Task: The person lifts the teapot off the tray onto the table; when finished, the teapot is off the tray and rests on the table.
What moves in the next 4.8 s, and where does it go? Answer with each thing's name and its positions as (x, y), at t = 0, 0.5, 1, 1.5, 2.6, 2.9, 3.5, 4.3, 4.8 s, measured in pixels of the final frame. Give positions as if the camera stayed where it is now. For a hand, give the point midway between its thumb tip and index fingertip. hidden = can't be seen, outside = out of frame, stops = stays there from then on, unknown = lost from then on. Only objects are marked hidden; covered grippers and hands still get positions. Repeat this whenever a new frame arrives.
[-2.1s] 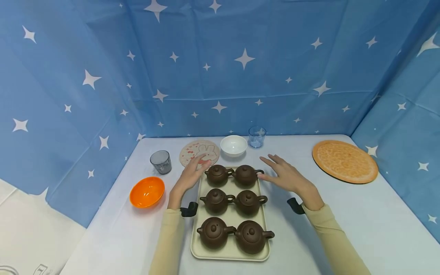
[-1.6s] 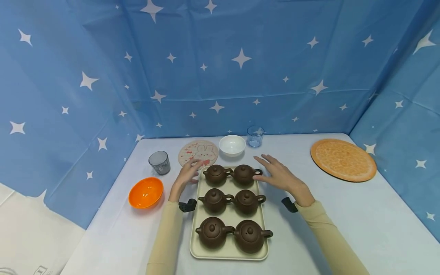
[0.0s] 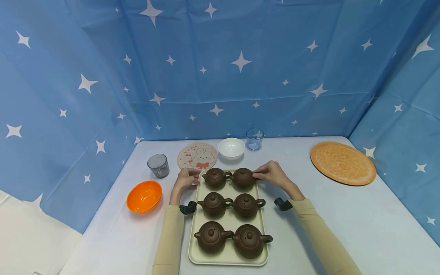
dark brown clay teapot: (243, 178) (243, 178) (243, 179) (255, 172) (303, 171) stops
right hand: (256, 176) (257, 177) (258, 176) (271, 170) (321, 169) (323, 170) (322, 171) (300, 155) (253, 160)

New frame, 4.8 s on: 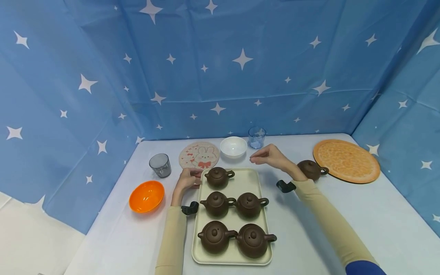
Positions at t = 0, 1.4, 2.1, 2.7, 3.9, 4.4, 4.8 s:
dark brown clay teapot: (217, 177) (217, 177) (217, 178) (219, 174) (263, 163) (268, 166) (269, 168)
right hand: (255, 159) (231, 174) (231, 175) (232, 171) (278, 160) (283, 163) (284, 164)

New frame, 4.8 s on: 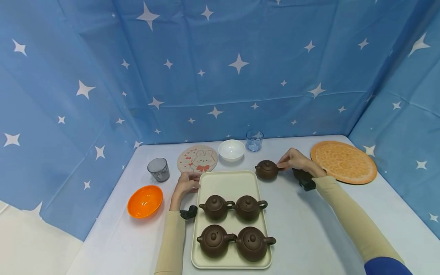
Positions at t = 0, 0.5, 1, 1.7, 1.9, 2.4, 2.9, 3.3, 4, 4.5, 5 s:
dark brown clay teapot: (247, 208) (247, 208) (247, 208) (247, 208) (247, 208) (247, 208) (247, 207) (247, 207) (247, 206) (260, 198) (292, 194)
right hand: (281, 166) (281, 167) (281, 163) (267, 178) (262, 188) (260, 201) (262, 205) (262, 206) (262, 204) (275, 196) (310, 192)

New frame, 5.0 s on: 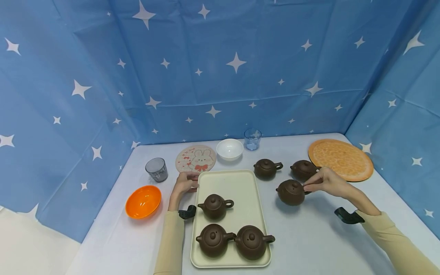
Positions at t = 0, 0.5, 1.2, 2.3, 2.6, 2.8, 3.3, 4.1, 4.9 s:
dark brown clay teapot: (291, 192) (313, 195) stops
right hand: (308, 190) (331, 193) (332, 193) (330, 189) (318, 182) (305, 181) (266, 183) (232, 193) (226, 201)

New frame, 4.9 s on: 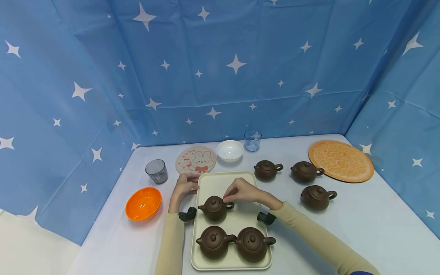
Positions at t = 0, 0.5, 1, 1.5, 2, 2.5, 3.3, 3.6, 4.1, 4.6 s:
dark brown clay teapot: (214, 209) (214, 208) (215, 207) (215, 208) (221, 201) (245, 190) (270, 193) stops
right hand: (227, 202) (229, 207) (229, 204) (229, 203) (236, 197) (260, 187) (286, 190) stops

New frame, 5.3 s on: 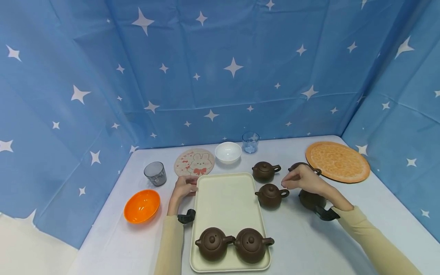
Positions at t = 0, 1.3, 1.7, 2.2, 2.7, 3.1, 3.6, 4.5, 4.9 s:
dark brown clay teapot: (250, 245) (250, 245) (250, 245) (250, 245) (250, 245) (250, 245) (255, 240) (317, 228) (329, 226)
right hand: (286, 186) (266, 236) (268, 241) (269, 244) (268, 244) (269, 242) (274, 237) (339, 225) (352, 224)

